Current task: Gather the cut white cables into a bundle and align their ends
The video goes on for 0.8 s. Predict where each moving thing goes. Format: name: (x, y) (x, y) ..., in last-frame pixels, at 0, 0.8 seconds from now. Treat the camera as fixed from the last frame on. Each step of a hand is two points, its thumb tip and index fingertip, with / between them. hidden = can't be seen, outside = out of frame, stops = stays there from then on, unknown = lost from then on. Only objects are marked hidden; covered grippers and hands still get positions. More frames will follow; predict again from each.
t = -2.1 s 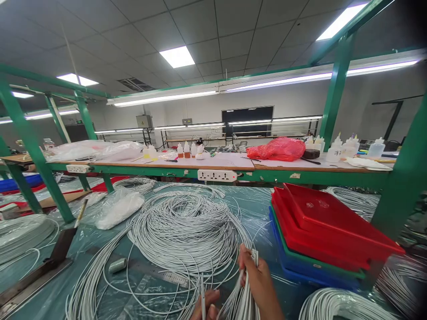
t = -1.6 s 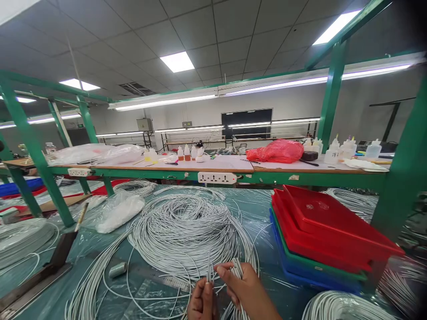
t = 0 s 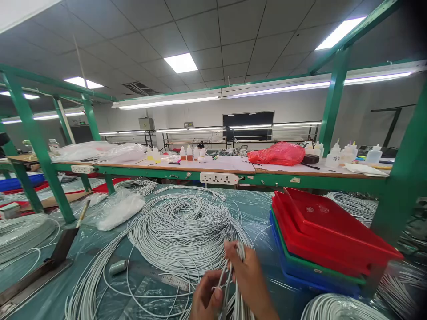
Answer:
bundle of cut white cables: (232, 284) (205, 203)
left hand: (224, 288)/(226, 278) (214, 180)/(218, 192)
right hand: (224, 240)/(226, 258) (227, 165)/(223, 157)

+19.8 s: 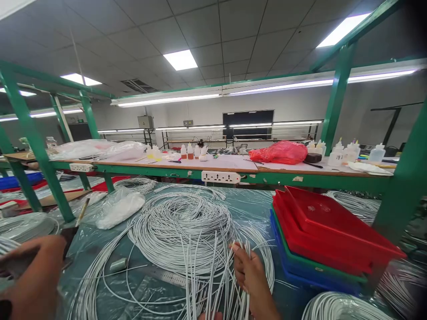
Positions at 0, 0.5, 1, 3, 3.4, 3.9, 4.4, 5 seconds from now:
bundle of cut white cables: (235, 293) (239, 297) (228, 292) (227, 286) (229, 285) (238, 283) (229, 256) (207, 220)
right hand: (234, 242)/(232, 247) (248, 243)/(249, 257) (235, 241)/(228, 247) (227, 238)/(223, 252) (217, 250)/(221, 261) (244, 235)/(239, 256) (224, 191)/(229, 215) (197, 161)/(212, 141)

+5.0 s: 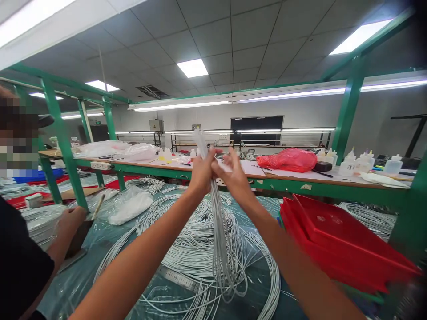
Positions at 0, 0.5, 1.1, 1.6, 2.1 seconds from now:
bundle of cut white cables: (218, 218) (152, 189) (163, 252) (185, 284) (176, 276)
right hand: (211, 164)/(224, 147) (237, 232)/(247, 238) (231, 276)/(231, 263) (185, 239)/(168, 224) (188, 254)/(168, 231)

